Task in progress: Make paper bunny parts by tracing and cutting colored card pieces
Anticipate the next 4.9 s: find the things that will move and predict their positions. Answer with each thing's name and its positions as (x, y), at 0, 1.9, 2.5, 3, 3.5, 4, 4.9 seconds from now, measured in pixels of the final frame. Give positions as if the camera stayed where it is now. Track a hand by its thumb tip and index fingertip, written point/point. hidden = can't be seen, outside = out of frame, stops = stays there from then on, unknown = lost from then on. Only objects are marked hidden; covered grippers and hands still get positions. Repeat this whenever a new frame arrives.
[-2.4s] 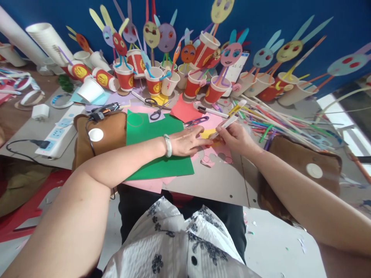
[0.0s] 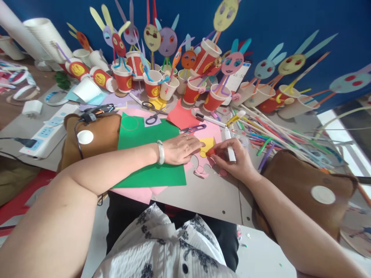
white marker pen: (230, 147) hidden (232, 172) (226, 170) (228, 169) (233, 164) (235, 163)
left hand: (189, 153)/(202, 148) (195, 159)/(211, 153) stops

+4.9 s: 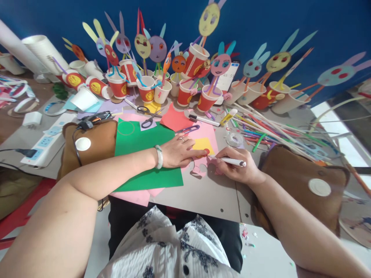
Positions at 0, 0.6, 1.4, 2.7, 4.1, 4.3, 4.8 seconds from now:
white marker pen: (229, 161) (226, 126) (203, 131) (221, 135) (218, 137) (230, 131) (228, 132)
small red cap: (206, 151) (206, 150) (206, 152) (207, 151) (210, 138) (218, 132) (219, 133)
left hand: (189, 157)/(207, 152) (194, 169)/(204, 152) (194, 171)/(204, 152) (194, 169)/(206, 151) (195, 169)/(202, 145) (195, 170)/(200, 146) (195, 169)/(199, 146)
right hand: (218, 158)/(219, 160) (214, 127)/(219, 138) (199, 135)/(206, 139) (215, 137)/(220, 143) (207, 141)/(210, 135) (214, 133)/(219, 129) (215, 135)/(217, 132)

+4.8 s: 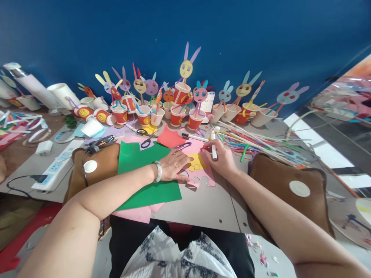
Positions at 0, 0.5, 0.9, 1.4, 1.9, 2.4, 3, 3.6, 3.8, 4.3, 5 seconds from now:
white marker pen: (214, 147) (211, 149) (213, 147) (213, 148) (213, 147) (213, 148) (214, 148) (214, 148) (214, 149) (209, 150) (206, 151)
left hand: (191, 182)/(193, 161) (190, 180)/(191, 162) (190, 180)/(189, 165) (190, 180)/(188, 164) (190, 179)/(188, 165) (189, 181)/(188, 165) (189, 180)/(189, 165) (190, 178)/(189, 163) (191, 175)/(188, 162) (191, 175)/(188, 162) (181, 154)/(185, 154)
right hand: (204, 150)/(206, 147) (204, 154)/(203, 149) (207, 152)/(205, 146) (206, 152)/(205, 147) (207, 152)/(205, 147) (207, 152)/(205, 147) (207, 153)/(206, 148) (207, 153)/(206, 148) (207, 152)/(206, 148) (205, 155)/(202, 149) (202, 159)/(198, 151)

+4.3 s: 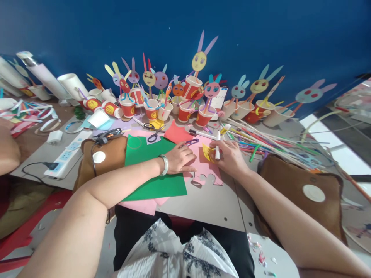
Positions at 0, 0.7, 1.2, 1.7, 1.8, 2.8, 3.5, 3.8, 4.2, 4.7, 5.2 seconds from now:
white marker pen: (217, 148) (214, 148) (214, 147) (215, 149) (215, 148) (214, 151) (240, 139) (238, 139) (233, 151) stops
yellow card piece: (208, 154) (204, 155) (205, 156) (204, 156) (204, 155) (202, 158) (200, 174) (199, 178) (199, 171) (196, 175) (197, 167)
left hand: (198, 171)/(194, 159) (188, 151)/(192, 150) (193, 156)/(195, 148) (194, 154)/(196, 146) (194, 154)/(196, 144) (199, 160)/(194, 156) (194, 170)/(197, 167) (193, 173)/(195, 171) (194, 167)/(196, 164) (194, 168)/(195, 166) (195, 161)/(196, 161)
right hand: (213, 152)/(210, 146) (209, 156)/(205, 148) (209, 155)/(207, 147) (209, 155)/(206, 148) (209, 155)/(207, 147) (207, 160)/(205, 152) (230, 144)/(229, 148) (229, 147)/(228, 148) (229, 145)/(229, 144) (171, 137)/(171, 136) (158, 139)/(149, 137)

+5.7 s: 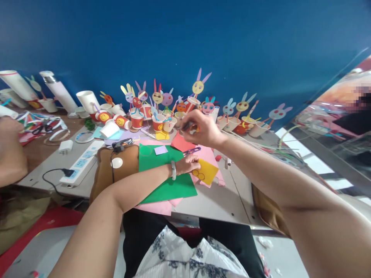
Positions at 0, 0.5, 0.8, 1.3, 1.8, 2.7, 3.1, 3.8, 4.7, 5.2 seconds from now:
yellow card piece: (205, 171) (204, 172) (205, 167) (211, 168) (208, 166) (203, 152) (200, 152) (203, 153) (192, 144) (190, 139)
black-handled scissors: (184, 130) (210, 143) (208, 147) (210, 150) (203, 154) (222, 143) (221, 144) (220, 144) (218, 147) (206, 169)
left hand: (200, 167)/(200, 166) (198, 167)/(198, 165) (198, 164)/(199, 163) (206, 167)/(202, 164) (203, 165)/(201, 163) (199, 154)/(196, 154) (197, 153)/(193, 154) (201, 156)/(196, 157) (191, 149)/(188, 147) (190, 144)/(189, 147)
right hand: (185, 133)/(183, 126) (227, 135)/(229, 137) (219, 142)/(221, 144) (213, 148)/(213, 146) (203, 163)/(204, 160) (211, 151)/(212, 153) (209, 153)/(211, 152) (209, 153)/(216, 154) (208, 152)/(213, 154) (200, 172)/(195, 164)

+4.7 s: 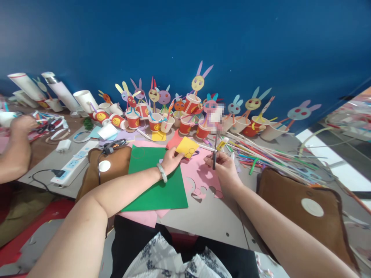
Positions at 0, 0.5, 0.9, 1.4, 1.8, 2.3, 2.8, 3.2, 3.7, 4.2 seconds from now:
yellow card piece: (187, 148) (184, 142) (183, 142) (184, 142) (185, 143) (185, 143) (186, 143) (186, 143) (189, 144) (184, 142)
black-handled scissors: (215, 153) (198, 178) (188, 184) (192, 180) (209, 165) (205, 167) (198, 169) (201, 163) (222, 150) (210, 164)
right hand: (203, 158)/(210, 160) (192, 180)/(187, 171) (184, 190)/(177, 168) (201, 183)/(198, 177) (220, 167)/(215, 161) (215, 168)/(210, 162) (210, 170)/(206, 165) (206, 166)/(208, 161) (209, 156)/(212, 158) (200, 166)/(213, 169)

